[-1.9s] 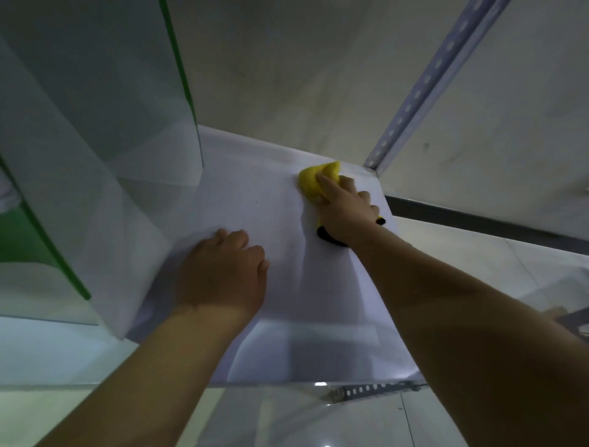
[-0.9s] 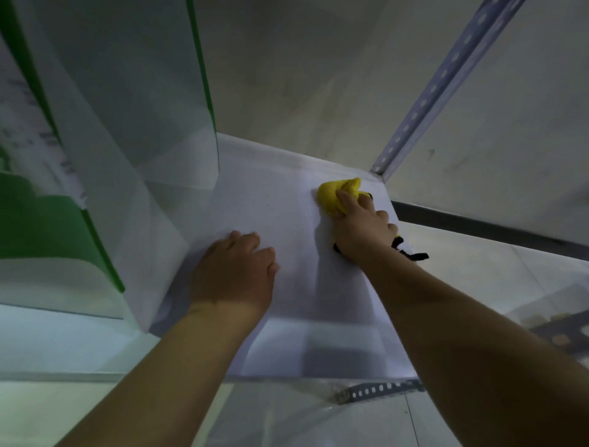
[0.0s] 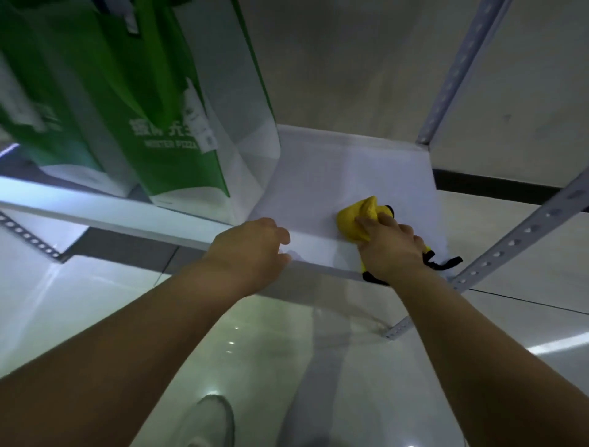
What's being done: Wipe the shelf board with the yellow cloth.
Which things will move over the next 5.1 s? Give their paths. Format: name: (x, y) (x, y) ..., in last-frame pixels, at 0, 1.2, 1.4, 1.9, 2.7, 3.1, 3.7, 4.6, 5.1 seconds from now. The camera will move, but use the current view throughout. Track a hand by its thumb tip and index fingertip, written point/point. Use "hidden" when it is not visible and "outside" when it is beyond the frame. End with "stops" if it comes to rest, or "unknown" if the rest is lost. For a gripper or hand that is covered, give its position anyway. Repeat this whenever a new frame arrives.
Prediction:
yellow cloth with black trim: (366, 221) (393, 238) (393, 238) (393, 238) (393, 238) (393, 238) (393, 238) (393, 238) (375, 222)
green tote bag with barcode label: (189, 111) (178, 107) (216, 110) (263, 104) stops
green tote bag with receipt 14: (55, 106) (55, 106) (55, 106) (55, 106) (55, 106) (57, 97) (106, 93) (165, 115) (165, 115)
left hand: (293, 245)/(292, 231) (158, 191)/(136, 162) (182, 191)/(162, 153) (219, 195)/(207, 150) (62, 159)/(61, 147) (36, 167)/(17, 155) (59, 172)/(52, 159) (188, 205)/(194, 194) (272, 234)/(277, 222)
right hand: (365, 239)/(365, 217) (232, 204)/(241, 194) (253, 205)/(256, 195) (285, 196)/(306, 170) (126, 174)/(143, 158) (87, 175)/(108, 138) (122, 178)/(138, 161) (256, 202)/(263, 202) (346, 238)/(371, 206)

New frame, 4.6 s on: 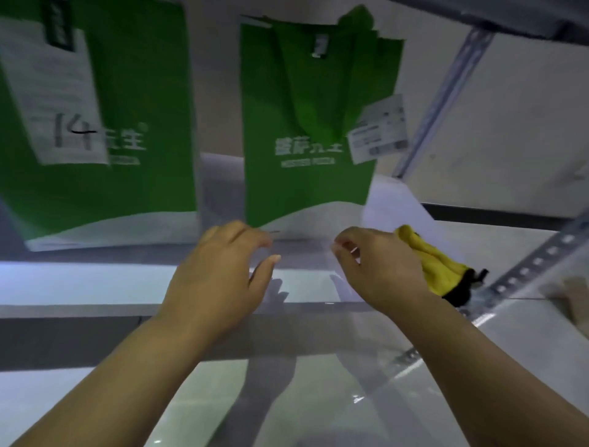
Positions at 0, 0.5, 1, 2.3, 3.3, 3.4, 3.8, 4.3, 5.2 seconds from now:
yellow cloth with black trim: (440, 269) (402, 250) (386, 260) outside outside outside outside outside outside
left hand: (274, 255)/(269, 241) (359, 276)/(350, 262) (340, 282)/(332, 269) outside outside outside outside outside unknown
right hand: (336, 242)/(334, 241) (400, 268)/(413, 234) (389, 262)/(399, 252) outside outside outside outside outside outside

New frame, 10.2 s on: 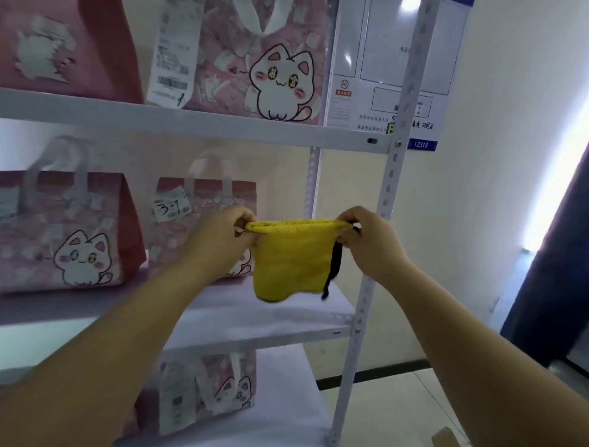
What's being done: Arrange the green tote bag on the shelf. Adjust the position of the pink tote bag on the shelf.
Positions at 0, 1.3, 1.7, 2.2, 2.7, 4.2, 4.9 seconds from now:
yellow cloth with black trim: (294, 258) (291, 308) (300, 305) (310, 306) stops
pink cat tote bag with receipt 1: (253, 57) (253, 57) (253, 57) (253, 57) (253, 57) (262, 32) outside
left hand: (259, 234)/(258, 230) (279, 306)/(279, 301) (289, 302)/(288, 295) (274, 265)/(272, 254) (215, 204)/(210, 197) (193, 59)/(177, 31) outside
right hand: (344, 225)/(337, 224) (301, 311)/(296, 298) (313, 303)/(306, 292) (317, 254)/(314, 257) (318, 171)/(312, 175) (314, 70)/(339, 56) (325, 74)/(387, 33)

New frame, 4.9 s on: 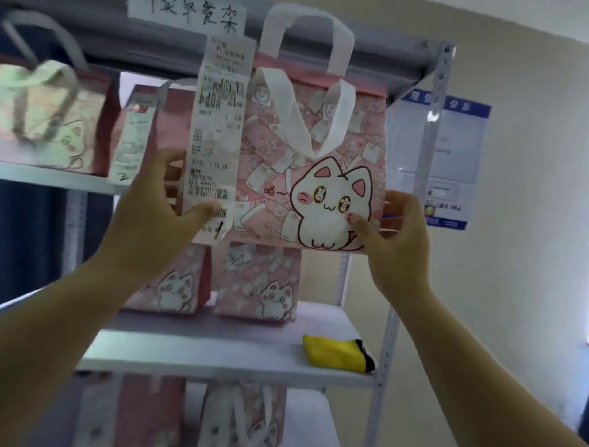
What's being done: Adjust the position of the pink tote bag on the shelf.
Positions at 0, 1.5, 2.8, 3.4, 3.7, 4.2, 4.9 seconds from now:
pink cat tote bag with receipt 1: (299, 161) (50, 289) (63, 275) stops
pink cat tote bag with receipt 3: (53, 120) (53, 120) (53, 120) (67, 127) (75, 127) (64, 122) outside
left hand: (223, 202)/(194, 157) outside outside outside outside outside outside
right hand: (349, 213)/(377, 198) (70, 317)/(88, 301) (1, 194)/(13, 189) (57, 130)/(85, 115) (67, 137)/(92, 119) (62, 132)/(88, 115) (3, 87)/(37, 65)

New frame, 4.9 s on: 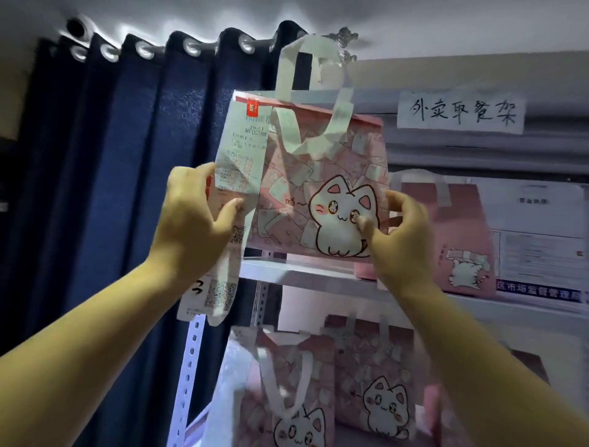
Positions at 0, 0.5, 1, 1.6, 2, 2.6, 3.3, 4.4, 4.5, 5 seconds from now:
pink cat tote bag with receipt 3: (311, 182) (539, 195) outside outside outside outside stops
plain pink tote bag with receipt 2: (451, 238) (451, 238) (451, 238) (451, 238) (451, 238) (451, 238) (428, 238) (435, 237) (440, 240) (440, 240)
left hand: (237, 199)/(221, 165) (468, 226)/(436, 183) outside/(588, 233) (572, 280)/(541, 248) (576, 276)/(540, 239) (456, 291)/(438, 265) (388, 259)/(375, 253) (384, 252)/(365, 245) (395, 261)/(375, 249) (365, 413)/(347, 399)
right hand: (358, 211)/(383, 188) outside outside outside outside (579, 294)/(581, 276) (470, 286)/(484, 268) (494, 277)/(510, 265) (503, 278)/(515, 259) (437, 415)/(436, 407)

